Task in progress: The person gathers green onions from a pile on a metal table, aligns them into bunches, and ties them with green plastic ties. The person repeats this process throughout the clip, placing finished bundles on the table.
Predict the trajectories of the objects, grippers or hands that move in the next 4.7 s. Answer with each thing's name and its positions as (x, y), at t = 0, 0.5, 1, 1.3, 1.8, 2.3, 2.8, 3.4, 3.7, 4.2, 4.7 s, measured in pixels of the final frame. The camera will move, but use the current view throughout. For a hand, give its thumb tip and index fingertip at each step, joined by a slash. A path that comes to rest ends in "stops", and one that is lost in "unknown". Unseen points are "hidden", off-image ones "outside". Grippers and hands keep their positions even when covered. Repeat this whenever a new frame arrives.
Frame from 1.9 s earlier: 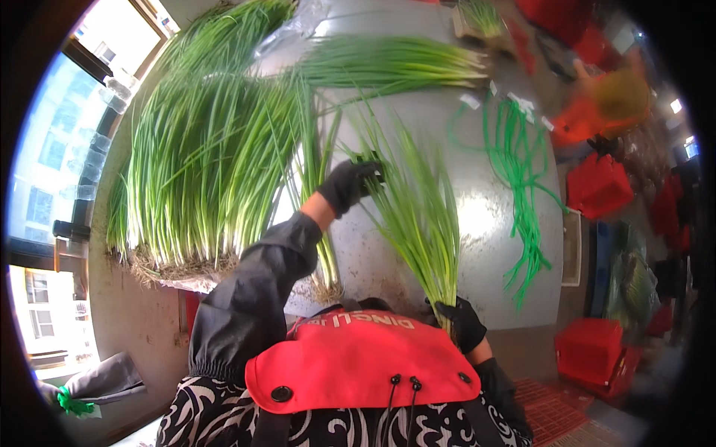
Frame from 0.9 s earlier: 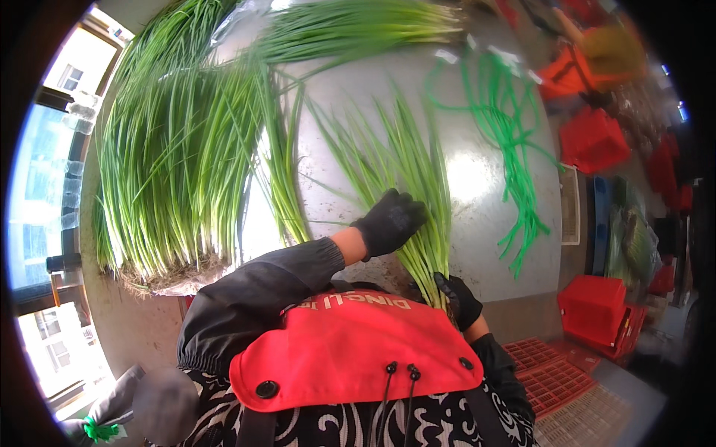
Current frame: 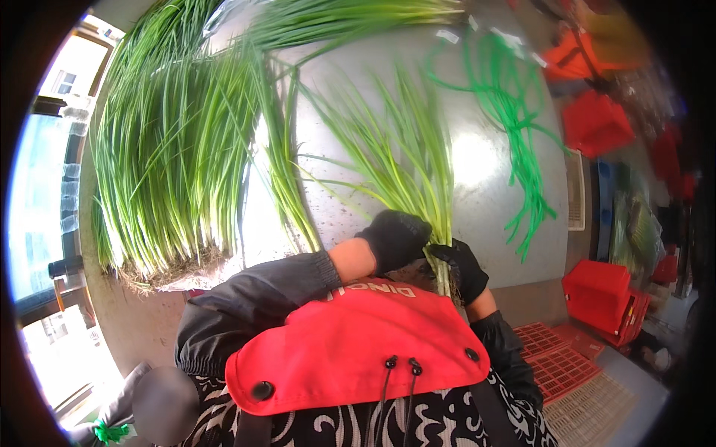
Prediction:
large bunch of green onions: (416, 184) (411, 170) (409, 139) (409, 122) (413, 130) (448, 159) (427, 184) (441, 168) (433, 167) (429, 173) (422, 170)
yellowish onion leaf: hidden (411, 260) (377, 252) (274, 274) (149, 315) hidden hidden hidden hidden hidden hidden
left hand: (423, 243)/(416, 238) (398, 266)/(399, 259) (353, 278)/(358, 266) (249, 298)/(250, 287) (254, 256)/(255, 243) (384, 120)/(394, 113) (358, 190)/(364, 191) (363, 137)/(373, 131) (350, 131)/(364, 124) (328, 134)/(340, 136) (407, 217)/(412, 208)
right hand: (436, 246)/(426, 244) (433, 250)/(421, 243) (418, 196)/(407, 196) (407, 174)/(398, 177) (428, 191)/(414, 186) (462, 278)/(450, 260) (446, 263)/(441, 261) (469, 267)/(455, 264) (466, 265)/(450, 265) (459, 269)/(447, 271) (452, 259)/(441, 263)

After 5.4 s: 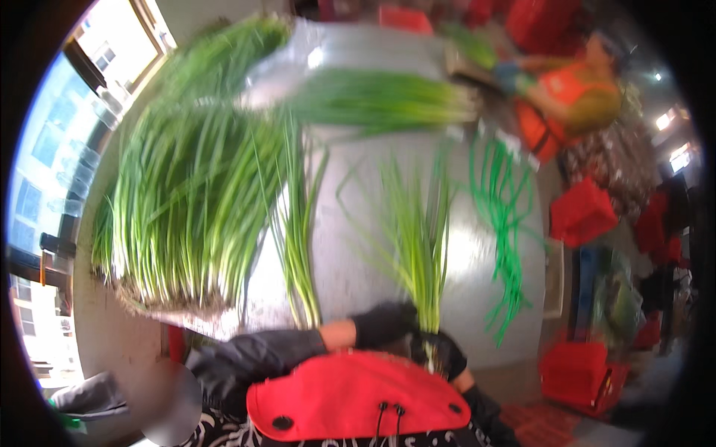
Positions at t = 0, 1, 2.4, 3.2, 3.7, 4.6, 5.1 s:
large bunch of green onions: (421, 251) (424, 253) (425, 285) (416, 282) (418, 291) (424, 293) (427, 284)
left hand: (407, 333)/(415, 325) (277, 295)/(273, 278) (396, 240)/(405, 222) (470, 329)/(477, 325) (404, 252)/(403, 253) (370, 283)/(371, 281) (379, 285)/(387, 280)
right hand: (425, 334)/(415, 333) (430, 330)/(423, 325) (456, 359)/(455, 347) (460, 353)/(467, 354) (462, 355)/(467, 354) (466, 357)/(471, 355) (459, 353)/(458, 354)

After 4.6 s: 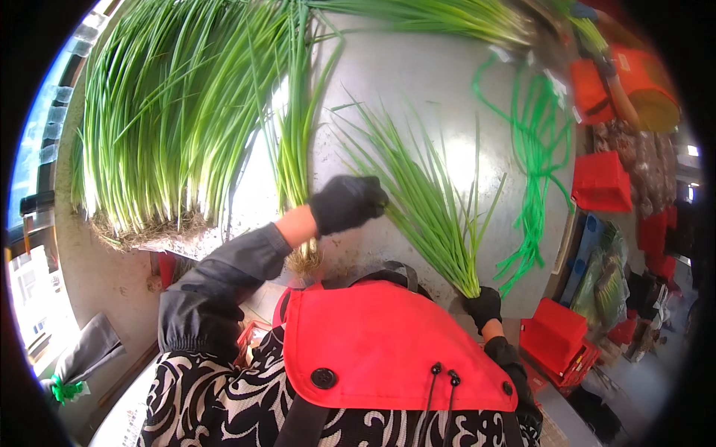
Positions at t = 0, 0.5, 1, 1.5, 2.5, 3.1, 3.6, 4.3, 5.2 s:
large bunch of green onions: (431, 218) (440, 213) (428, 179) (428, 167) (416, 160) (420, 174) (420, 180) (439, 217) (432, 220)
left hand: (377, 207)/(378, 204) (387, 209)/(398, 205) (415, 248)/(424, 237) (414, 260)/(420, 248) (413, 248)/(415, 246) (82, 227)/(74, 217) (396, 238)/(402, 236) (360, 172)/(367, 184) (129, 162)/(146, 138)
right hand: (466, 299)/(471, 298) (463, 300)/(462, 300) (441, 280)/(433, 285) (430, 270)/(425, 272) (425, 264)/(420, 262) (435, 265)/(429, 257) (436, 274)/(441, 266) (462, 303)/(466, 302) (461, 298)/(464, 300)

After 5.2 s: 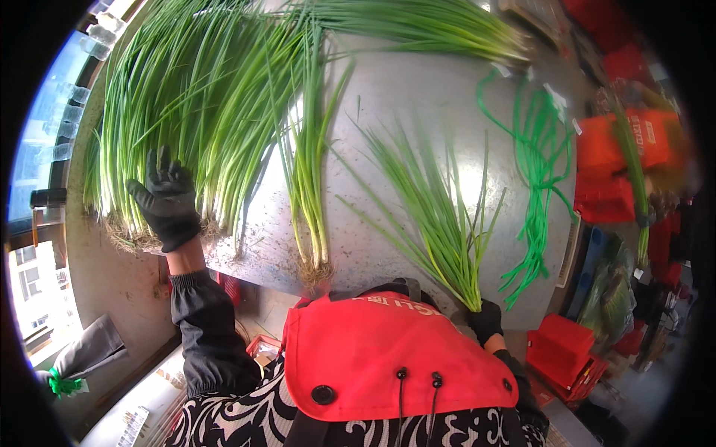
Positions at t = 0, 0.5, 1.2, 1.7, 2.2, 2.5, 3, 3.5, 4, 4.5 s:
left hand: (150, 166)/(167, 144) (414, 194)/(412, 191) (397, 181)/(407, 175) (404, 189)/(408, 181) (406, 192)/(408, 192) (360, 122)/(363, 122) (371, 167)/(374, 164) (374, 136)/(375, 136) (458, 211)/(462, 205) (442, 166)/(438, 168)

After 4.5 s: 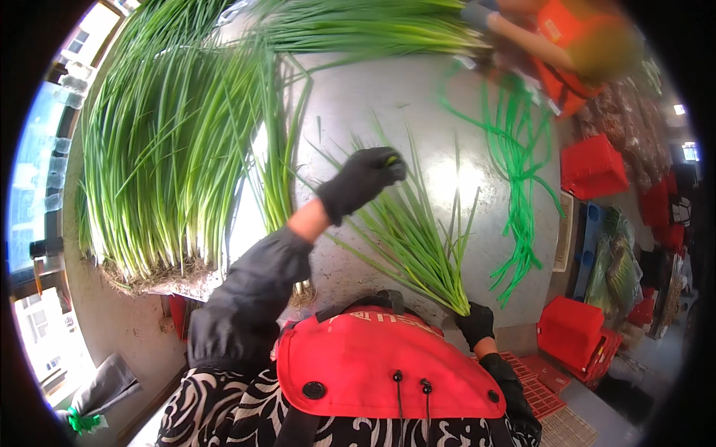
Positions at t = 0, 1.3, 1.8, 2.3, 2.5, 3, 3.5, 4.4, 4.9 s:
large bunch of green onions: (420, 240) (415, 164) (385, 170) (388, 169) (378, 139) (354, 2) (364, 22) hidden hidden
left hand: (402, 177)/(399, 179) (428, 201)/(442, 187) (350, 106)/(359, 93) (316, 98)/(337, 90) (278, 77)/(309, 69) (229, 5)/outside (290, 81)/(287, 75) (342, 46)/(342, 36) (328, 63)/(329, 63)
right hand: (458, 313)/(461, 311) (424, 287)/(426, 260) (435, 284)/(438, 262) (442, 274)/(447, 256) (456, 231)/(463, 210) (446, 44)/(445, 24) (438, 37)/(431, 24) (419, 46)/(417, 32) (460, 97)/(467, 94)

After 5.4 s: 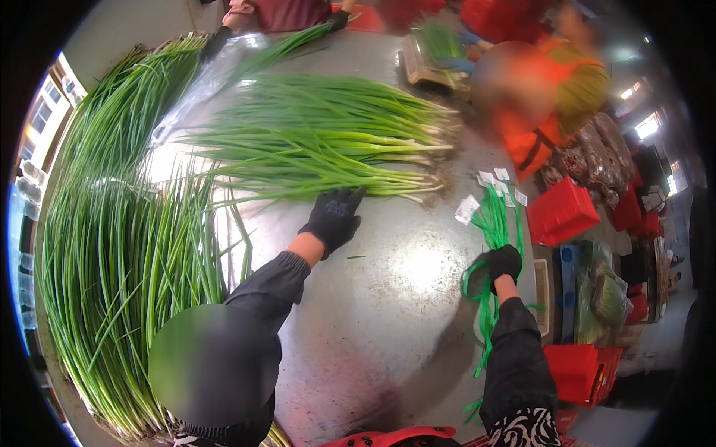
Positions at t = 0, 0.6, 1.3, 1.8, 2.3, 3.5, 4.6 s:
small bunch of green onions: (231, 365) (231, 365) (255, 368) (305, 388) (317, 390) (309, 391) (344, 388)
bundle of green plastic ties: (490, 263) (498, 282) stops
left hand: (360, 217)/(363, 187) (280, 362)/(278, 350) (291, 420)/(288, 409) (326, 432)/(324, 417) (330, 413)/(336, 410) (361, 436)/(359, 429) (347, 419)/(356, 411)
right hand: (492, 252)/(499, 255) (450, 304)/(463, 280) (300, 433)/(290, 420) (350, 430)/(343, 424) (361, 431)/(350, 430) (363, 438)/(357, 426) (392, 437)/(378, 432)

